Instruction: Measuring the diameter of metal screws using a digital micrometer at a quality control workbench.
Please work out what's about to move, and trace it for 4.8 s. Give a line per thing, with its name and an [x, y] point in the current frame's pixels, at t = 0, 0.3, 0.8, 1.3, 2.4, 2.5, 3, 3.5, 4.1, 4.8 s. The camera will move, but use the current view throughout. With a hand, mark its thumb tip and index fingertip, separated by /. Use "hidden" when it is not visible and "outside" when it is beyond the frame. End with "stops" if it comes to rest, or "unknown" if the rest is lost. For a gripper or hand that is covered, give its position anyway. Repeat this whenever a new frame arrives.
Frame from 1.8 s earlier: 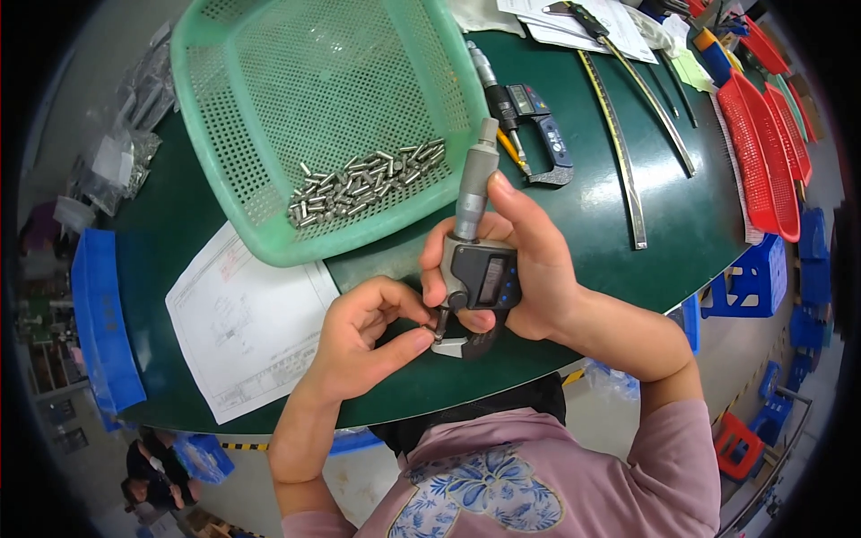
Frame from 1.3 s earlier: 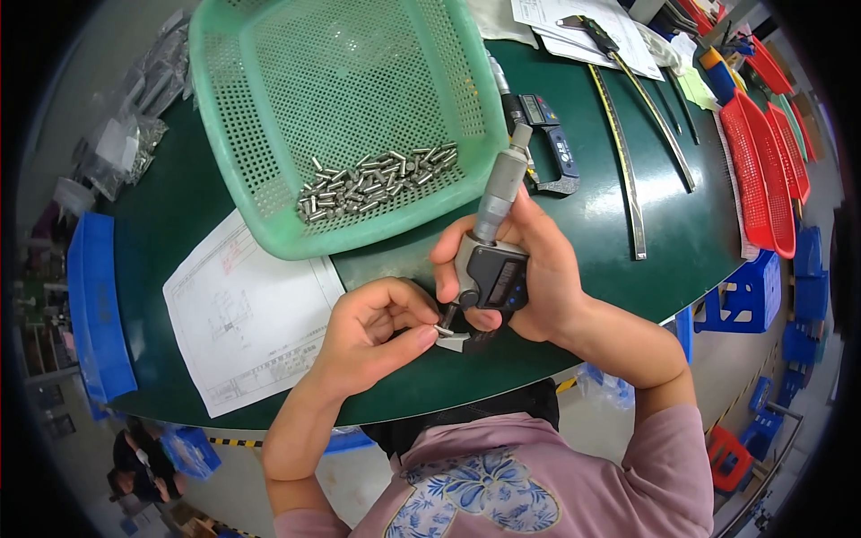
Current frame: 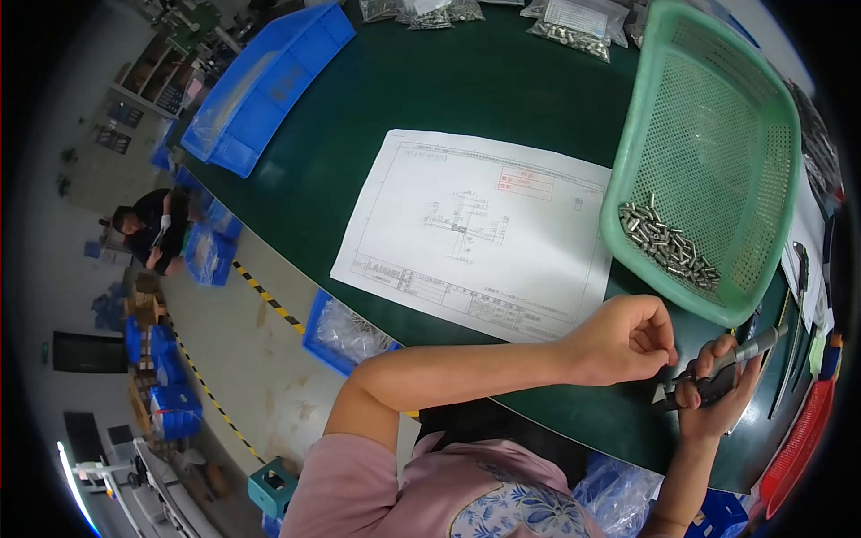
black and grey digital micrometer: [718, 375] [714, 375] [711, 370] [700, 371] [696, 358] stops
small metal screw: [669, 370] [663, 376] [654, 385] [641, 392] [640, 387] [633, 386] [623, 377] [631, 381] [628, 372] [631, 373]
left hand: [665, 362]/[667, 352] [665, 373]/[669, 362] [643, 383]/[650, 373] [634, 389]/[639, 379] [630, 384]/[636, 376] [623, 383]/[631, 376] [615, 380]/[628, 366] [620, 381]/[635, 371] stops
right hand: [760, 348]/[723, 347] [754, 345]/[718, 348] [751, 341]/[705, 346] [747, 339]/[696, 349] [742, 329]/[689, 338] [740, 328]/[681, 336] [740, 330]/[675, 340] [732, 327]/[683, 337] [739, 328]/[684, 339] [733, 328]/[681, 333]

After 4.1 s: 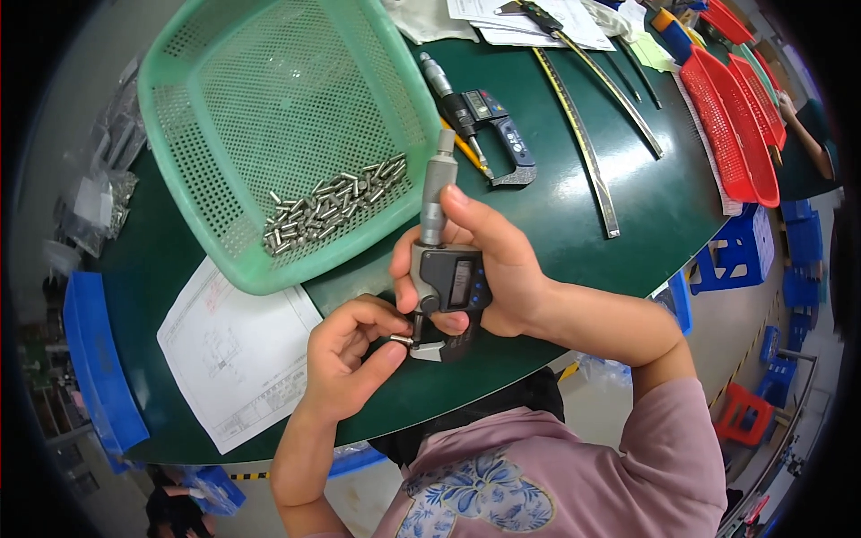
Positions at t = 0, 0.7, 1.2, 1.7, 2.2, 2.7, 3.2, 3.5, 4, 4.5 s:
black and grey digital micrometer: [443, 265] [447, 262] [444, 263] [442, 261] [444, 264] [452, 255] [453, 262] [461, 253] stops
small metal screw: [401, 339] [404, 338] [401, 337] [401, 334] [401, 335] [337, 303] hidden hidden hidden hidden
small metal screw: hidden hidden hidden hidden hidden hidden hidden [365, 255] [396, 320] [403, 327]
left hand: [403, 350]/[400, 327] [404, 349]/[399, 330] [402, 348]/[398, 326] [404, 345]/[392, 314] [399, 343]/[391, 313] [345, 308]/[335, 292] [327, 203]/[332, 190] [362, 269]/[351, 255] [393, 326]/[388, 305] [399, 335]/[394, 314]
right hand: [457, 180]/[401, 271] [465, 180]/[397, 265] [454, 179]/[400, 269] [461, 181]/[398, 263] [459, 180]/[398, 269] [478, 168]/[402, 254] [476, 173]/[404, 266] [494, 165]/[411, 255] stops

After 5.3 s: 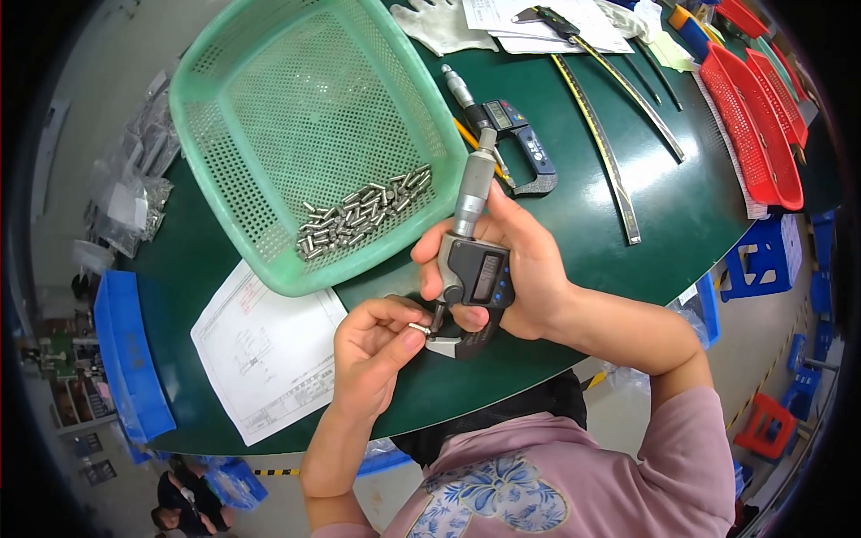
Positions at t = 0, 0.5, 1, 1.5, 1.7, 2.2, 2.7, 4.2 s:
small metal screw: [420, 328] [421, 330] [381, 303] hidden hidden hidden hidden hidden
small metal screw: hidden hidden hidden hidden [400, 268] [429, 337] stops
left hand: [418, 337]/[411, 315] [420, 338]/[413, 314] [375, 306]/[368, 290] [350, 203]/[347, 192] [388, 277]/[388, 265] [422, 340]/[421, 328] [423, 342]/[425, 329] [420, 341]/[414, 323]
right hand: [499, 177]/[425, 255] [495, 174]/[432, 260] [510, 171]/[428, 248] [508, 174]/[430, 264] [511, 175]/[434, 254] [500, 178]/[430, 257] [490, 177]/[431, 260] [492, 200]/[441, 258]

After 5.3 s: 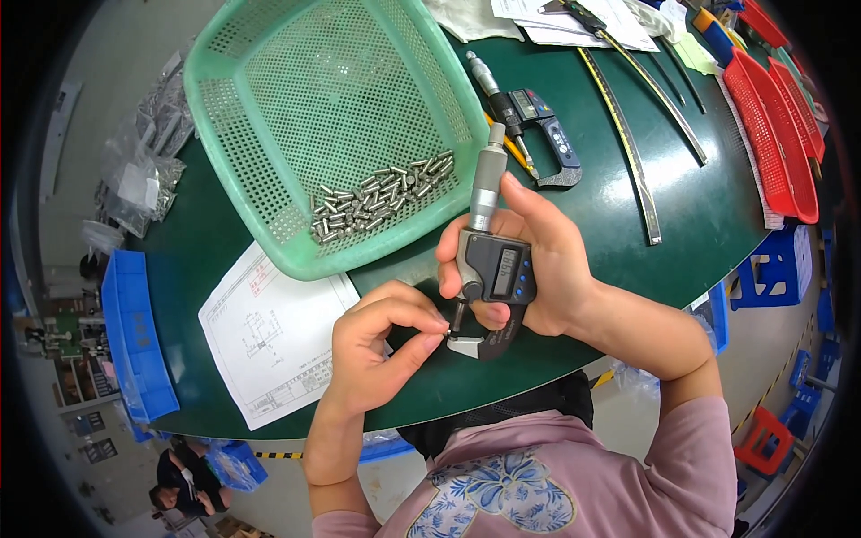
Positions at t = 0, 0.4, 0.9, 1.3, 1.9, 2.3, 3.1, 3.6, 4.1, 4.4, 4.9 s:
black and grey digital micrometer: [490, 253] [490, 254] [485, 253] [488, 255] [487, 252] [486, 250] [493, 254] [501, 240] [493, 249] [491, 248] [487, 253]
small metal screw: hidden hidden hidden hidden hidden hidden hidden [417, 286] [446, 325] stops
left hand: [436, 336]/[438, 327] [439, 336]/[441, 326] [435, 335]/[432, 313] [437, 330]/[432, 311] [438, 332]/[433, 310] [433, 330]/[429, 310] [373, 171]/[369, 163] [406, 290]/[399, 278] [432, 328]/[431, 318] stops
right hand: [513, 172]/[448, 255] [505, 176]/[449, 258] [514, 169]/[447, 256] [512, 173]/[444, 256] [508, 169]/[451, 253] [514, 167]/[444, 247] [519, 171]/[449, 254] [533, 162]/[456, 237] [516, 174]/[452, 248] [517, 166]/[451, 248] [508, 171]/[450, 254]

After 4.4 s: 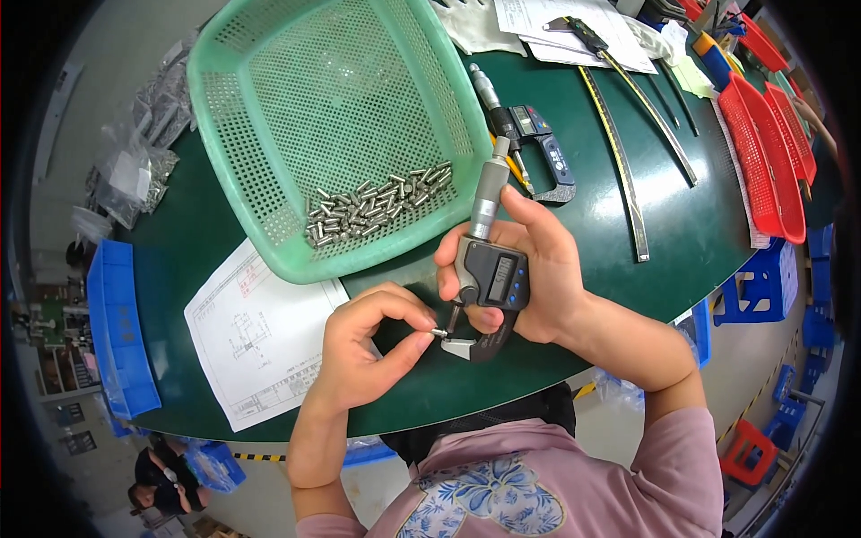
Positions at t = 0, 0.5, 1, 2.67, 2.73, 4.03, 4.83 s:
left hand: [426, 336]/[426, 326] [431, 337]/[426, 321] [435, 337]/[431, 317] [397, 181]/[378, 186] [394, 181]/[377, 183] [430, 332]/[427, 310] [428, 330]/[424, 302]

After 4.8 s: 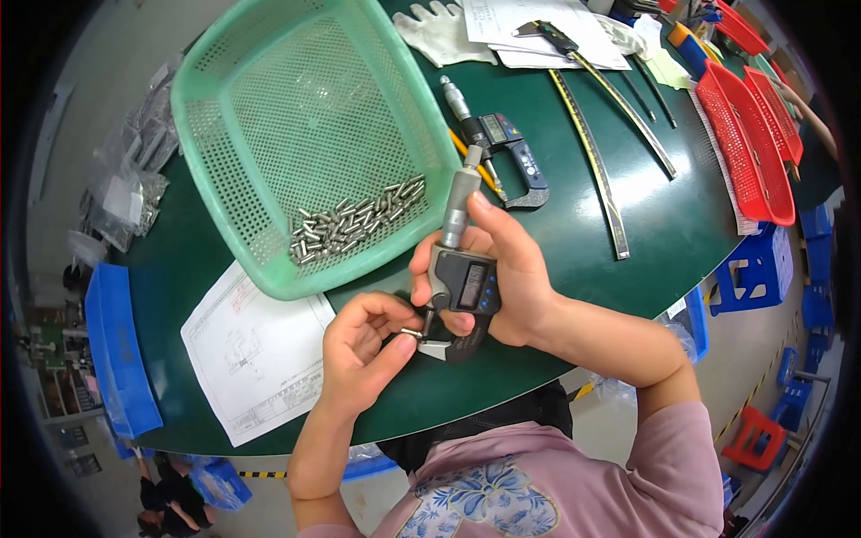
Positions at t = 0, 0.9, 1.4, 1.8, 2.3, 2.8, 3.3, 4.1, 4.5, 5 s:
black and grey digital micrometer: [459, 268] [461, 266] [467, 260] [461, 274] [455, 275] [459, 273] [454, 274] [461, 271] [475, 256] [471, 265]
small metal screw: hidden hidden [385, 332] [422, 346] [413, 345] [413, 340] [410, 340] hidden hidden hidden
small metal screw: hidden hidden hidden hidden hidden hidden hidden hidden [400, 310] [415, 329]
left hand: [409, 341]/[403, 314] [381, 205]/[382, 195] [394, 335]/[398, 320] [417, 351]/[410, 337] [418, 355]/[410, 337] [414, 349]/[409, 329] [414, 349]/[407, 327] [386, 208]/[390, 195] [392, 311]/[384, 296] [411, 333]/[401, 318]
right hand: [484, 187]/[421, 268] [489, 191]/[420, 268] [496, 185]/[426, 256] [481, 199]/[420, 274] [478, 193]/[420, 275] [477, 198]/[418, 272] [471, 195]/[417, 276] [486, 193]/[423, 273] [503, 183]/[435, 248] [500, 187]/[431, 258]

